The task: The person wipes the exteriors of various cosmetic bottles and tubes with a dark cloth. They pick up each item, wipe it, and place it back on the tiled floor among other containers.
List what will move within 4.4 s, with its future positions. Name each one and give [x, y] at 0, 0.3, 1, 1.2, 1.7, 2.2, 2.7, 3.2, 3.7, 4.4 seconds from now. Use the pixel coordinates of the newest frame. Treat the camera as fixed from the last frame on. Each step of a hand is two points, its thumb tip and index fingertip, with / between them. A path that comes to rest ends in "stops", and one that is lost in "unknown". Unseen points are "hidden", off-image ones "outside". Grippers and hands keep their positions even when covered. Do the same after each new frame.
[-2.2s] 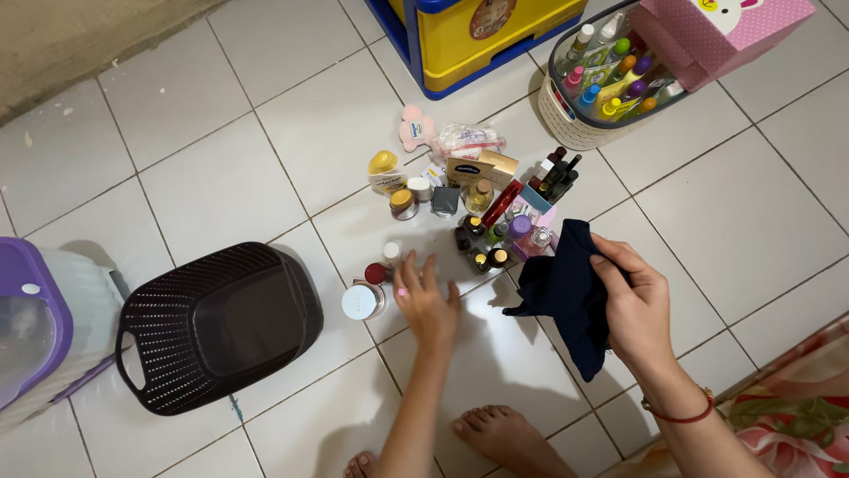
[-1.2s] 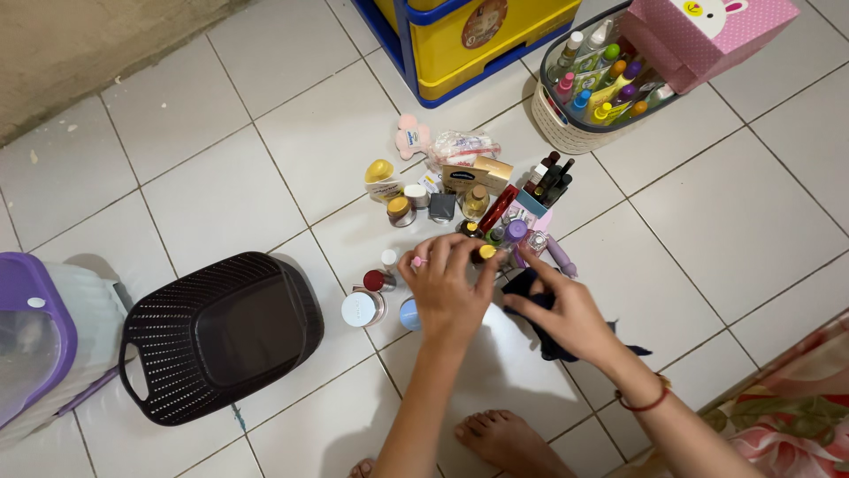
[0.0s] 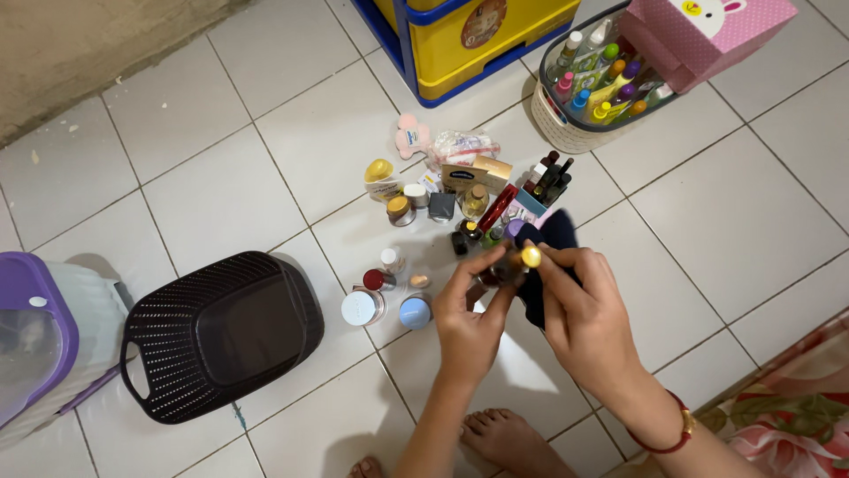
dark navy cloth: [547, 259] [526, 315] [544, 280] [527, 253] [558, 273] [516, 270] [516, 291] [516, 303] [475, 284] [504, 350]
dark perfume bottle with gold cap: [507, 268] [492, 239] [482, 246] [488, 258] [499, 271] [486, 260] [481, 263] [475, 270] [468, 251] [442, 257]
left hand: [514, 282]/[501, 252] [490, 257]/[479, 228] [489, 258]/[469, 231] [495, 267]/[484, 240] [500, 278]/[493, 238] [489, 263]/[475, 240] [449, 257]/[477, 236] [447, 252]/[487, 246] [419, 253]/[482, 236] [419, 248]/[436, 224]
right hand: [548, 285]/[533, 250] [546, 301]/[527, 264] [586, 267]/[572, 225] [536, 281]/[498, 247] [572, 237]/[578, 206] [543, 272]/[528, 243] [534, 279]/[514, 258] [508, 298]/[515, 264] [493, 316]/[473, 287] [519, 294]/[516, 266]

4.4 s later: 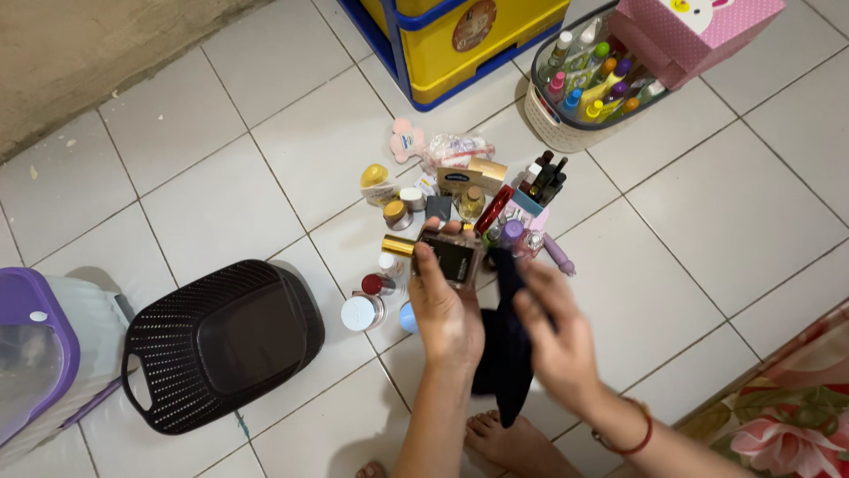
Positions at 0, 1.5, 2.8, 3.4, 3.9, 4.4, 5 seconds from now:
dark navy cloth: [504, 348] [592, 286] [511, 282] [527, 270] [503, 352] [538, 325] [558, 299]
dark perfume bottle with gold cap: [440, 256] [489, 271] [454, 279] [496, 305] [472, 271] [408, 262] [457, 297]
left hand: [417, 248]/[434, 224] [505, 275]/[476, 259] [474, 281]/[449, 255] [488, 296]/[490, 259] [436, 259]/[473, 243] [409, 268]/[390, 251] [463, 303]/[458, 290]
right hand: [518, 291]/[515, 264] [542, 301]/[524, 267] [522, 321]/[486, 285] [548, 297]/[504, 275] [514, 308]/[499, 263] [559, 282]/[548, 254] [584, 261]/[577, 231]

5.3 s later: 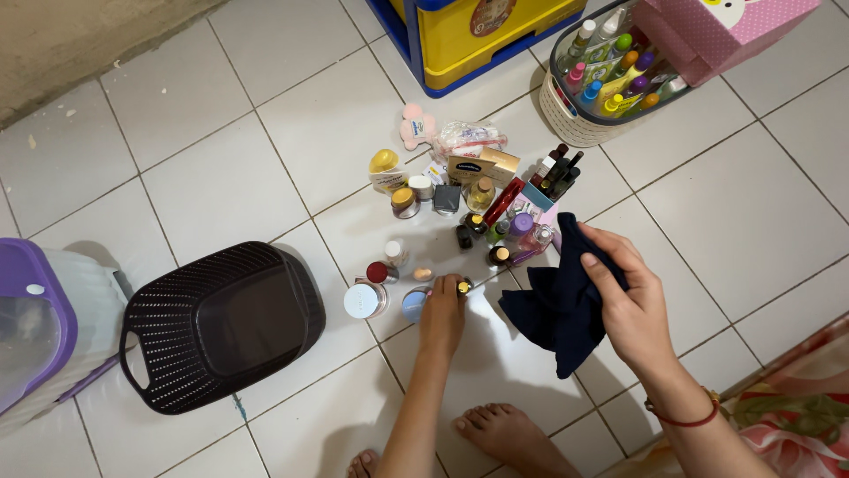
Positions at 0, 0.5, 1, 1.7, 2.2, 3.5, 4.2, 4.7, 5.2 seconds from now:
dark navy cloth: [560, 300] [563, 300] [569, 304] [571, 302] [571, 299] [534, 294] [503, 269] [500, 309] [537, 274]
dark perfume bottle with black cap: [464, 236] [464, 236] [464, 236] [464, 236] [463, 230] [467, 258] [495, 271] [476, 265] [476, 261]
left hand: [462, 296]/[460, 282] [471, 303]/[460, 282] [464, 293]/[461, 284] [451, 279]/[452, 272] [465, 242]/[458, 221] [430, 237]/[453, 208] [461, 289]/[453, 215] [462, 327]/[412, 217] [506, 301]/[414, 240]
right hand: [586, 257]/[578, 231] [586, 258]/[575, 235] [590, 259]/[579, 236] [590, 260]/[579, 236] [590, 260]/[579, 237] [496, 310]/[471, 286] [523, 284]/[500, 250] [519, 302]/[498, 266] [491, 333]/[468, 282]

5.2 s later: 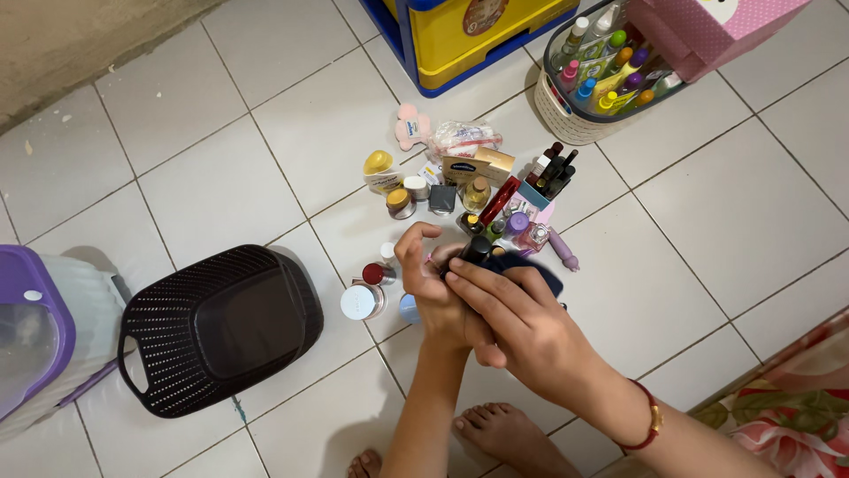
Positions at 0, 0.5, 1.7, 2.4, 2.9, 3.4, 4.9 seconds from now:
dark navy cloth: [528, 272] [550, 276] [504, 341] [514, 292] [545, 259] [534, 302] [525, 266]
dark perfume bottle with black cap: [464, 259] [466, 274] [474, 268] [462, 266] [473, 235] [487, 233] [479, 228]
left hand: [498, 299]/[407, 241] [421, 293]/[435, 230] [426, 227]/[461, 243] [416, 224]/[445, 241] [461, 240]/[444, 208] [496, 254]/[452, 210] [491, 256]/[440, 213]
right hand: [485, 331]/[461, 281] [558, 247]/[536, 216] [512, 291]/[489, 253] [511, 302]/[492, 275] [517, 299]/[492, 267] [546, 255]/[532, 216] [534, 274]/[514, 236]

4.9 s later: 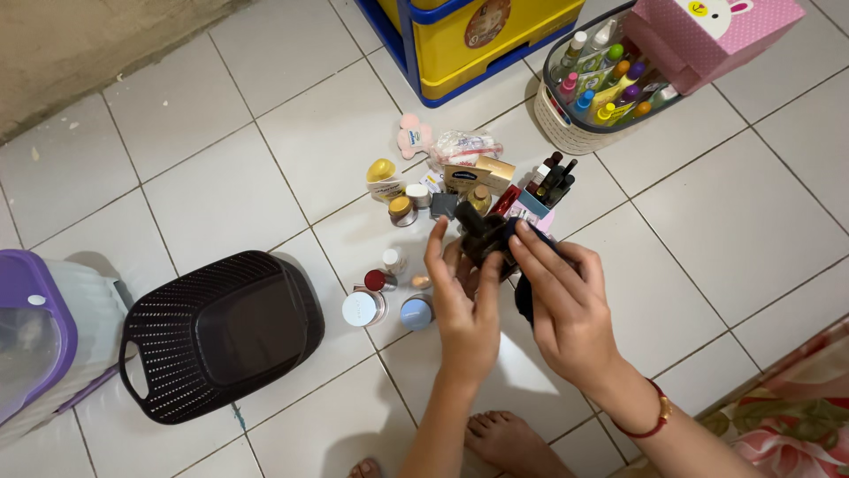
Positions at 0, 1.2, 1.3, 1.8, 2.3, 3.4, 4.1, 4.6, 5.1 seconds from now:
dark navy cloth: [528, 272] [520, 303] [526, 276] [541, 291] [524, 281] [552, 297] stops
dark perfume bottle with black cap: [483, 235] [488, 236] [492, 239] [477, 242] [476, 240] [456, 260] [462, 274] [464, 277] [459, 282]
left hand: [494, 262]/[444, 220] [483, 260]/[447, 241] [491, 268]/[454, 247] [491, 262]/[467, 251] [446, 252]/[444, 237] [467, 269]/[459, 243] [448, 281]/[458, 270] [452, 283]/[458, 279] [478, 242]/[467, 216]
right hand: [537, 281]/[517, 243] [537, 310]/[507, 284] [533, 307]/[505, 284] [560, 286]/[529, 261] [505, 311]/[478, 282] [571, 269]/[561, 237] [577, 264]/[568, 237] stops

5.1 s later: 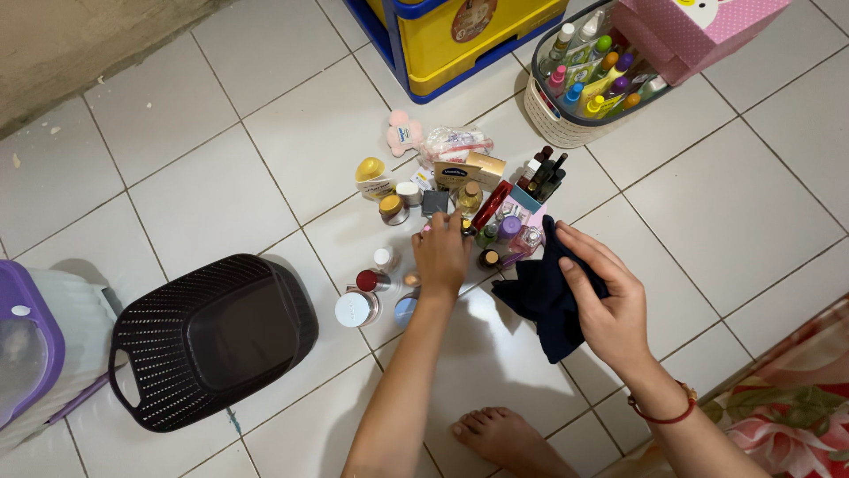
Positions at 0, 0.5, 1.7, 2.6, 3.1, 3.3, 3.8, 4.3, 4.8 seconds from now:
dark navy cloth: [547, 295] [548, 293] [483, 290] [435, 312] [391, 272] [412, 304] [452, 308] [417, 287] [413, 413]
amber perfume bottle with gold cap: [466, 227] [455, 224] [416, 194] [417, 228] [406, 212] [336, 213] [347, 207] [383, 210] [363, 221]
left hand: [469, 239]/[458, 213] [464, 226]/[450, 214] [434, 223]/[412, 173] [410, 268]/[388, 219] [386, 263]/[352, 235] [348, 248]/[289, 219] [353, 238]/[317, 193] [363, 239]/[361, 203] [309, 232]/[363, 206]
right hand: [564, 263]/[558, 238] [563, 265]/[562, 232] [474, 228]/[478, 186] [453, 243]/[430, 205] [429, 292]/[394, 255] [430, 289]/[400, 261] [481, 245]/[465, 201] [442, 265]/[406, 235] [446, 308]/[418, 276]

